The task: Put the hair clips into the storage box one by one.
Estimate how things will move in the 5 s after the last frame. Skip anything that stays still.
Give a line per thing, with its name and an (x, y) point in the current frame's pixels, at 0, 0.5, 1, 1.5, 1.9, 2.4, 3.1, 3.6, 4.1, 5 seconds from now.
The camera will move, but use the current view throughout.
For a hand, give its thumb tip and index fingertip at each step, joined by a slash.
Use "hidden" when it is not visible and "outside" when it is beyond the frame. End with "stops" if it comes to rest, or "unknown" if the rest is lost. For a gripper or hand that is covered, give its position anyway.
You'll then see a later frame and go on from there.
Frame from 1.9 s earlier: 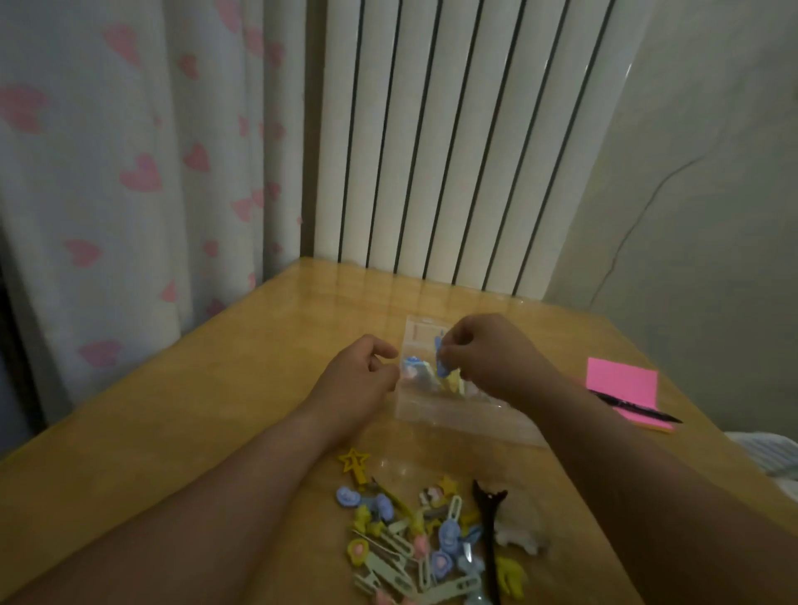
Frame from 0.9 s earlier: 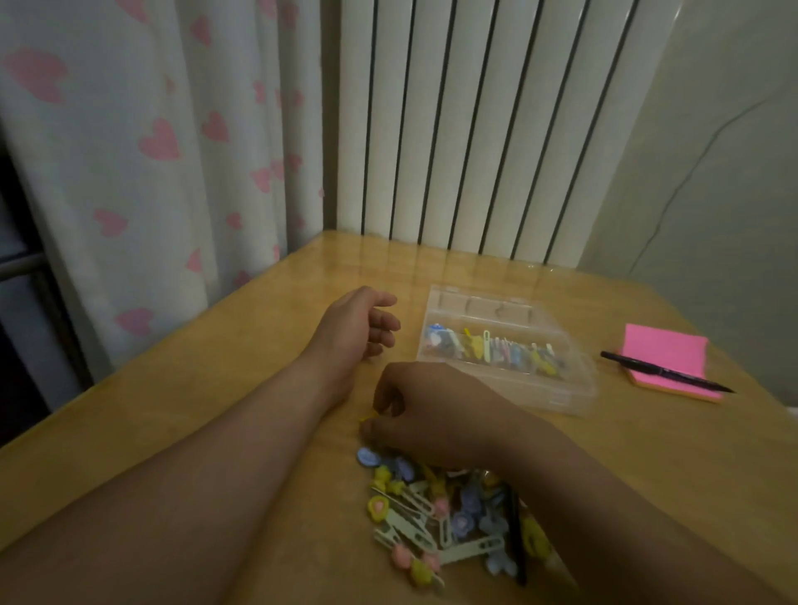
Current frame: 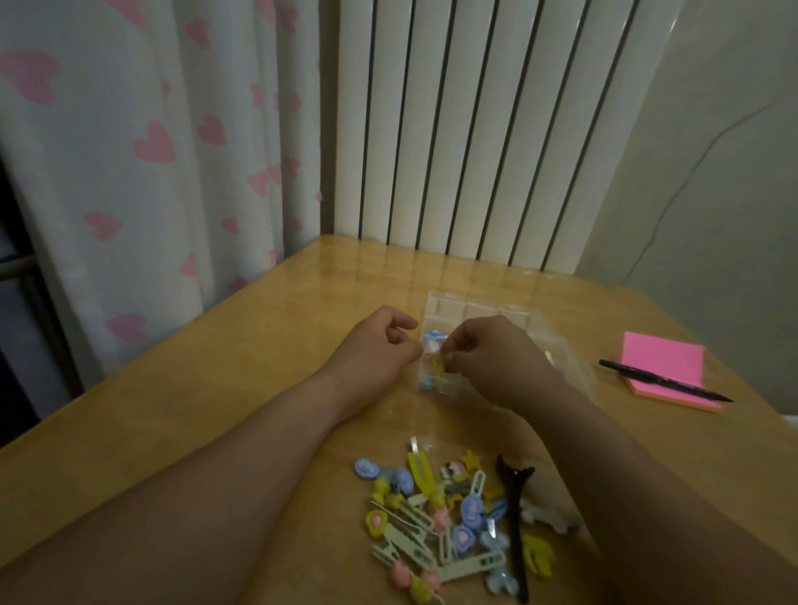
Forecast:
long yellow hair clip with metal tip: (421, 472) (421, 472) (421, 474) (437, 333) (453, 358) (424, 375) stops
blue oval hair clip: (367, 469) (367, 469) (367, 469) (367, 469) (367, 469) (367, 469) hidden hidden (456, 362) hidden
left hand: (419, 340)/(417, 322) (422, 340)/(416, 325) (415, 332)/(413, 326) (423, 331)/(418, 328) (426, 344)/(422, 328) (426, 344)/(421, 329) (397, 331)/(406, 321) (404, 333)/(410, 322) (409, 339)/(416, 328) (410, 339)/(415, 328)
right hand: (449, 355)/(445, 356) (460, 343)/(445, 338) (414, 430)/(444, 442) (432, 315)/(435, 325) (457, 357)/(463, 355) (455, 355)/(449, 354) (360, 469)/(376, 454) (387, 429)/(400, 428) (461, 357)/(465, 358) (425, 379)/(420, 376)

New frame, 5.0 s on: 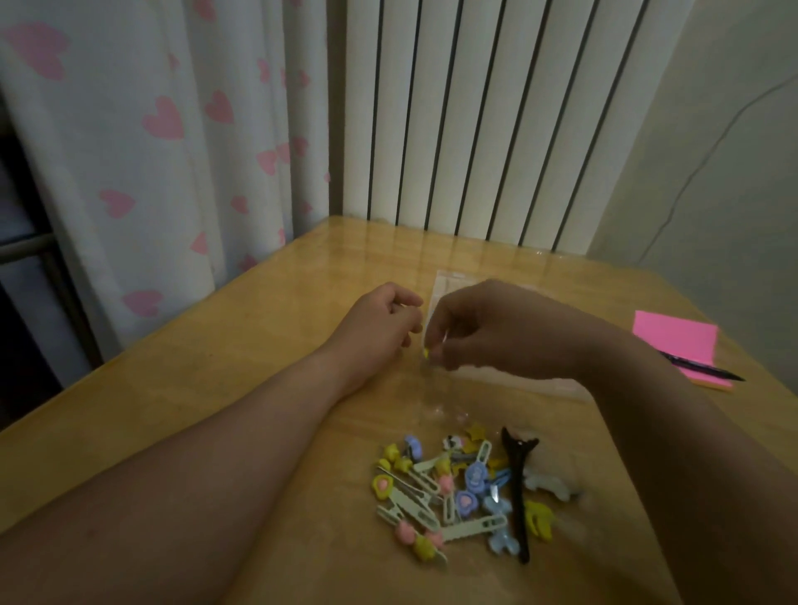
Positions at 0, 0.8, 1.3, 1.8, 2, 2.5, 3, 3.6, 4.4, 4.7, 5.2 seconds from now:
periwinkle round-charm hair clip: (414, 447) (474, 315) (462, 349) (456, 358) stops
pale green hair clip with yellow star: (391, 453) (391, 453) (391, 453) (391, 453) (391, 453) (391, 453) (386, 435) (484, 327) (486, 352) stops
slim pale green alligator clip: hidden (425, 466) (425, 466) (425, 466) (425, 466) (425, 466) (425, 466) (425, 466) (425, 466) (429, 401) (493, 327)
right hand: (431, 352)/(426, 349) (471, 303)/(476, 309) (464, 340)/(482, 346) (471, 316)/(476, 329) (463, 302)/(468, 313) (394, 464)/(375, 434) (396, 436)/(374, 410) (481, 336)/(496, 330) (468, 309)/(477, 321) (422, 367)/(427, 363) (490, 296)/(484, 278)

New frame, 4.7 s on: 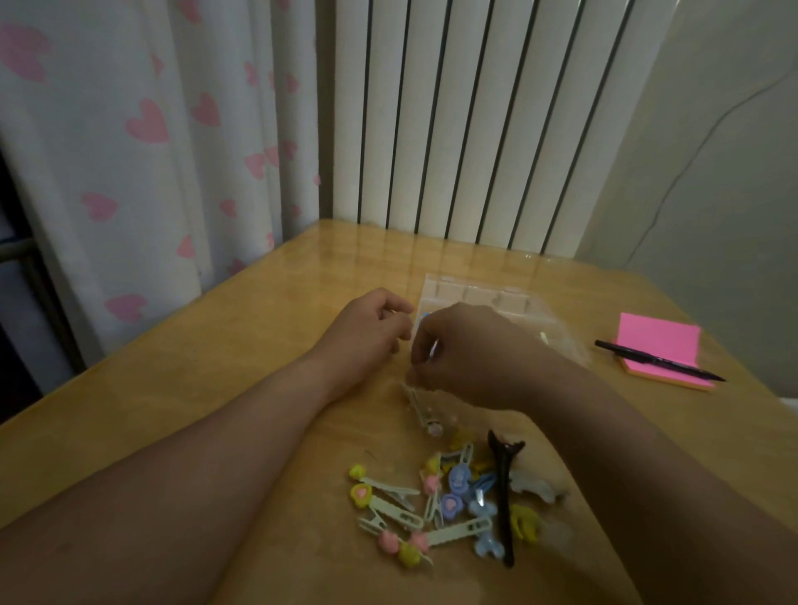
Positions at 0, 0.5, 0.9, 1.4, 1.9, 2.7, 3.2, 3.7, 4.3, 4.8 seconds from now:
slim pale green alligator clip: (416, 405) (480, 330) (470, 345) (460, 358) stops
white and pink animal hair clip: (434, 428) (434, 428) (434, 428) (434, 428) (434, 428) (466, 386) (476, 373) stops
yellow solid star hair clip: (463, 437) (463, 437) (463, 437) (463, 437) (463, 437) (463, 437) (463, 437) hidden hidden (493, 352)
right hand: (409, 371)/(414, 367) (477, 299)/(471, 282) (471, 340)/(473, 333) (470, 335)/(473, 337) (454, 399)/(445, 389) (477, 304)/(469, 301) (495, 355)/(482, 354) (467, 404)/(456, 393) (458, 331)/(456, 323) (499, 351)/(495, 350)

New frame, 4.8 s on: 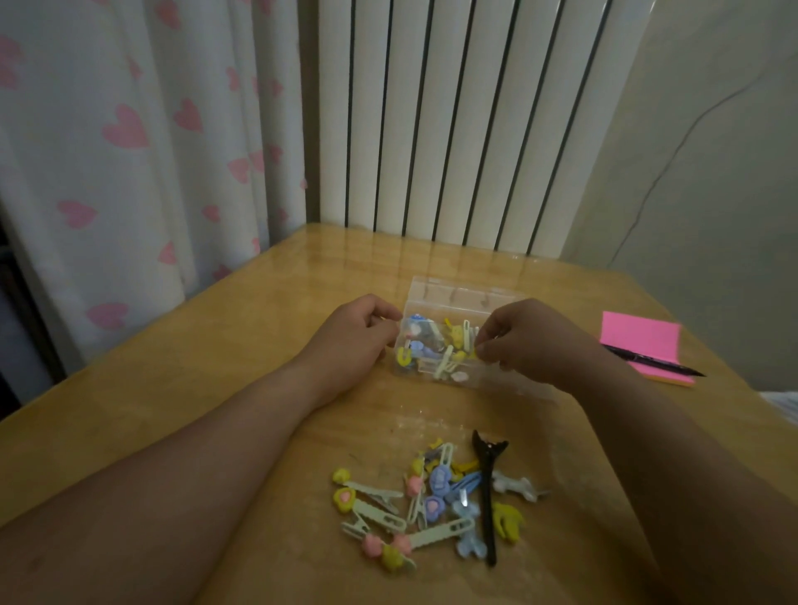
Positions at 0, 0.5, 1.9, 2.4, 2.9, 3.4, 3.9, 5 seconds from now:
yellow solid star hair clip: (479, 353) (467, 359) hidden (467, 369) stops
small metal hair clip with yellow charm: (434, 447) (434, 447) (447, 345) (491, 353) (475, 355) hidden hidden hidden
yellow snap hair clip: hidden hidden (445, 460) (445, 460) (445, 460) (445, 460) (445, 464) (491, 373)
right hand: (483, 351)/(480, 351) (472, 344)/(468, 352) (458, 361)/(453, 351) (495, 349)/(493, 348) (473, 348)/(485, 363) (448, 406)/(440, 387) (444, 440)/(444, 423) (492, 351)/(491, 349)

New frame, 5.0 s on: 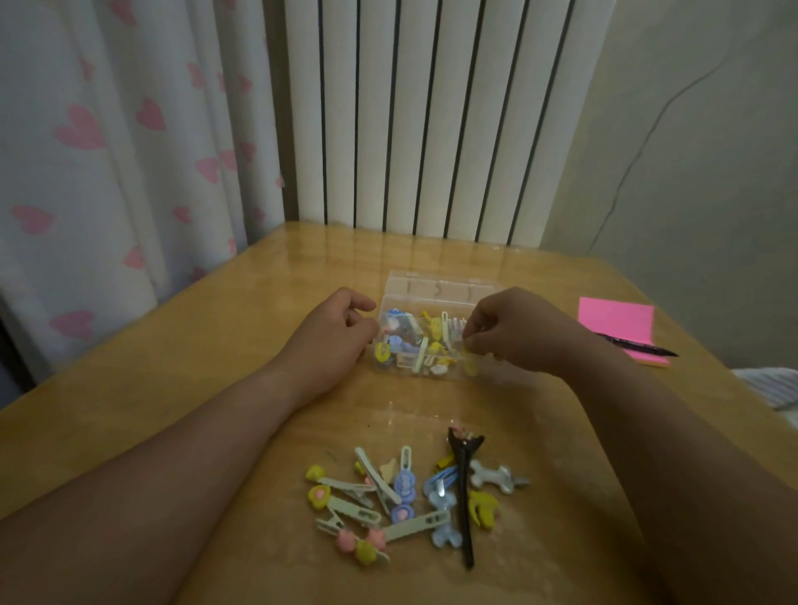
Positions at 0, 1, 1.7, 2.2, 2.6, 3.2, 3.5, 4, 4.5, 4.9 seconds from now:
hair clip with two blue round charms: (405, 484) (405, 484) (416, 466) (416, 445) (475, 317) (469, 343) (464, 345) stops
cream star hair clip: (388, 470) (388, 470) (388, 470) (388, 470) (388, 470) (388, 470) (388, 470) (388, 470) (382, 419) (469, 330)
right hand: (469, 341)/(468, 340) (411, 410)/(402, 397) (425, 442)/(413, 430) (428, 452)/(418, 440) (478, 332)/(477, 326) (470, 346)/(479, 348) (463, 339)/(474, 355) (400, 394)/(388, 382) (385, 425)/(382, 413) (468, 331)/(464, 330)

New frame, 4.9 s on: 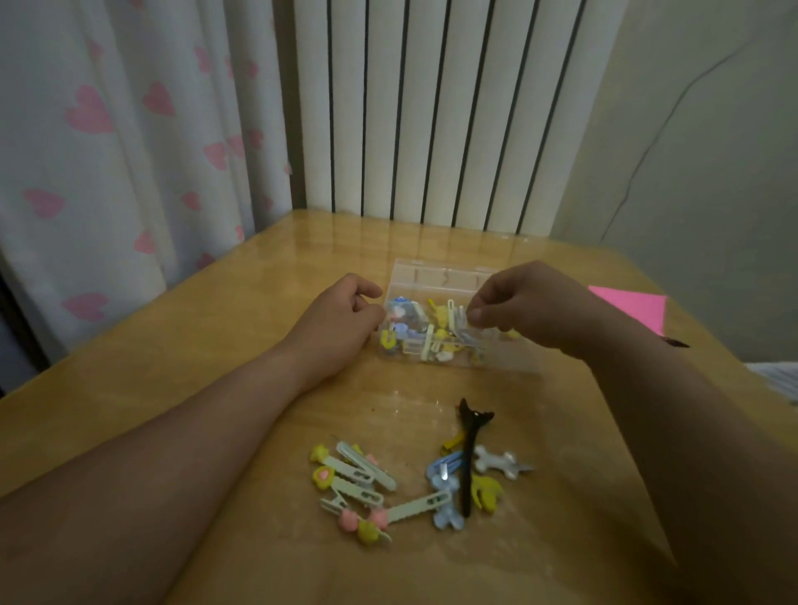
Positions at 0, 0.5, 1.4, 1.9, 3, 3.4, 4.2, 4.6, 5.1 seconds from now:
cream star hair clip: (475, 317) (463, 333) (462, 347) (461, 354) (461, 354) (461, 354) hidden hidden hidden
pale green clip with pink and yellow flowers: (367, 465) (367, 465) (361, 444) (414, 326) (488, 336) (472, 332) hidden hidden hidden
pale green clip with yellow flower: (342, 467) (342, 467) (342, 467) (342, 467) (342, 467) (342, 467) (342, 467) (339, 462) (366, 406)
left hand: (381, 303)/(382, 292) (380, 304)/(381, 293) (374, 307)/(380, 296) (382, 305)/(383, 296) (398, 308)/(386, 296) (396, 308)/(385, 298) (395, 312)/(385, 308) (392, 309)/(380, 308) (364, 296)/(369, 293)
right hand: (474, 318)/(470, 317) (465, 321)/(459, 324) (360, 435)/(382, 437) (399, 305)/(410, 312) (485, 321)/(491, 323) (467, 317)/(479, 319) (407, 351)/(413, 354) (330, 454)/(307, 437) (358, 383)/(356, 369)

